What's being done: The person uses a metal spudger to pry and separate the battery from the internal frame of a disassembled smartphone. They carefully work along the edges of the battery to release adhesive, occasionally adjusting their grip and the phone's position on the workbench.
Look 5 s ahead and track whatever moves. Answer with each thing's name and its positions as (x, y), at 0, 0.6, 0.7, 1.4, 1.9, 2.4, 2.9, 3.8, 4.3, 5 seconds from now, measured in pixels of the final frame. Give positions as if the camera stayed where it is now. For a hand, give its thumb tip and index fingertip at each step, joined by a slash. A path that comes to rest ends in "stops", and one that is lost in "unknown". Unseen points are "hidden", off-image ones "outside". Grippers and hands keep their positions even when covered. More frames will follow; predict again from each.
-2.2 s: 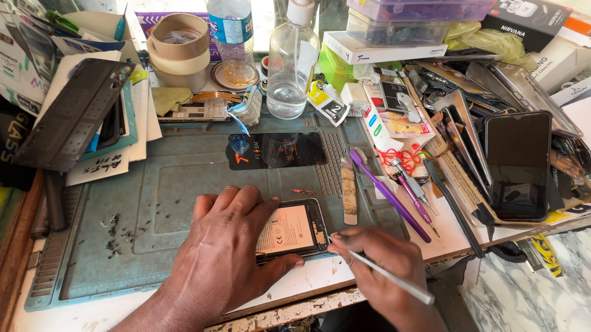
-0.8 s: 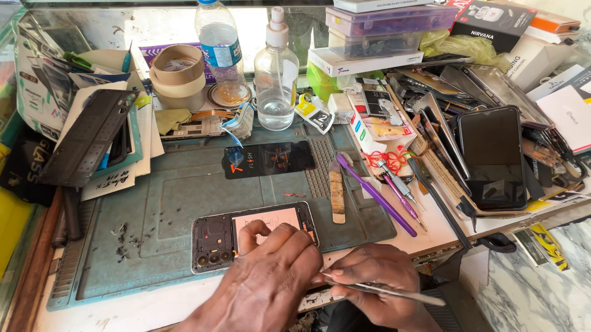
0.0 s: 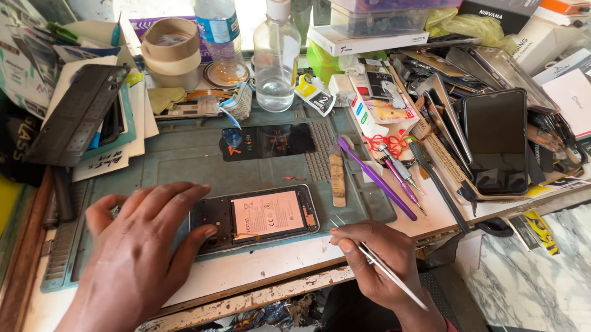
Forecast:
metal tweezers used as a spudger: (380, 265) (353, 271) (349, 272) (284, 287) (308, 284) (309, 282) (309, 286) (312, 279) (285, 285) (276, 297)
left hand: (205, 233)/(201, 187) (215, 252)/(197, 205) (217, 251)/(195, 202) (212, 233)/(198, 200) (203, 228)/(196, 205) (195, 226)/(194, 204) (195, 225)/(196, 205) (194, 226)/(200, 206) (201, 230)/(198, 205) (239, 298)/(236, 275)
right hand: (343, 240)/(337, 230) (334, 252)/(330, 234) (335, 255)/(328, 234) (259, 273)/(263, 265) (273, 262)/(278, 254) (276, 261)/(277, 255) (281, 269)/(273, 255) (280, 266)/(278, 256) (274, 263)/(264, 258) (245, 297)/(259, 293)

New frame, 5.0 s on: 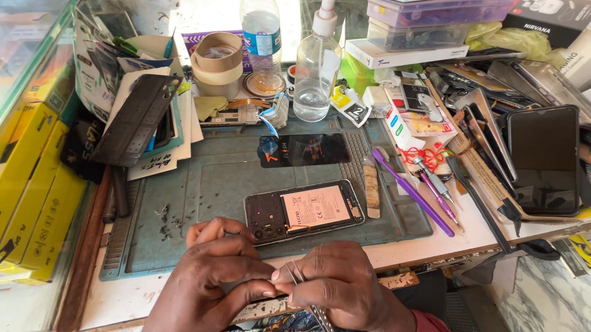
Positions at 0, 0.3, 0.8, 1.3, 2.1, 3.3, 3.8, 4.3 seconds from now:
metal tweezers used as a spudger: (311, 301) (315, 295) (340, 275) (478, 246) (428, 242) (384, 260) (380, 262) (380, 268)
left hand: (274, 300)/(271, 278) (270, 283)/(268, 271) (166, 218)/(156, 218) (224, 221)/(215, 199) (301, 246)/(304, 180) (281, 245)/(286, 188) stops
right hand: (281, 299)/(295, 296) (287, 297)/(306, 291) (313, 275)/(315, 266) (503, 224)/(424, 200) (399, 213)/(386, 200) (357, 259)/(355, 240) (353, 256)/(352, 240) (354, 262)/(355, 250)

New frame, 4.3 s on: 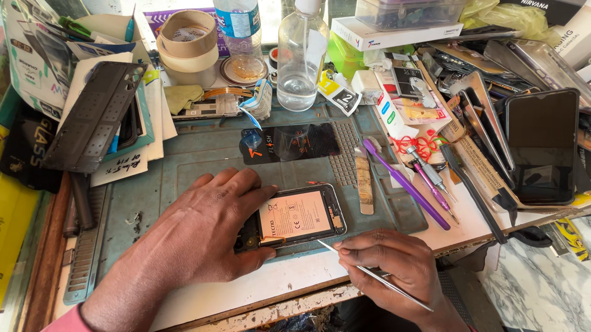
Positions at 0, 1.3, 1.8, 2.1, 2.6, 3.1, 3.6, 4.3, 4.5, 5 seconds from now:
metal tweezers used as a spudger: (375, 275) (376, 279) (356, 298) (384, 294) (386, 244) (374, 258) (379, 253) (367, 256) (371, 255) (372, 253)
opened smartphone with pink battery: (286, 219) (285, 219) (299, 216) (299, 216) (299, 216) (293, 216) (292, 215) stops
left hand: (265, 259)/(270, 192) (265, 258)/(274, 194) (306, 271)/(304, 262) (271, 240)/(276, 236) (247, 242)/(238, 173) (274, 259)/(271, 191) (273, 256)/(267, 189) (268, 258)/(268, 185) stops
right hand: (346, 269)/(347, 257) (346, 268)/(348, 257) (328, 284)/(336, 280) (346, 278)/(350, 265) (358, 235)/(357, 217) (353, 236)/(356, 228) (354, 234)/(357, 221) (348, 235)/(350, 227) stops

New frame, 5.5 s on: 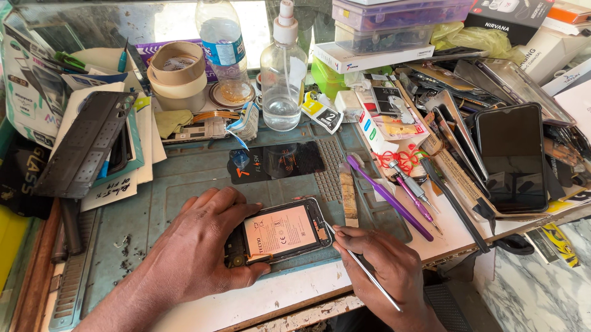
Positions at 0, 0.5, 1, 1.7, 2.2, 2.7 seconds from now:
metal tweezers used as a spudger: (362, 266) (371, 261) (335, 315) (396, 277) (375, 279) (364, 289)
left hand: (257, 274)/(254, 204) (260, 270)/(255, 203) (305, 310)/(302, 285) (181, 244)/(173, 228) (262, 283)/(244, 203) (263, 274)/(248, 210)
right hand: (340, 248)/(344, 240) (349, 242)/(354, 229) (326, 313)/(340, 317) (361, 263)/(364, 251) (346, 266)/(353, 258) (335, 268)/(342, 268)

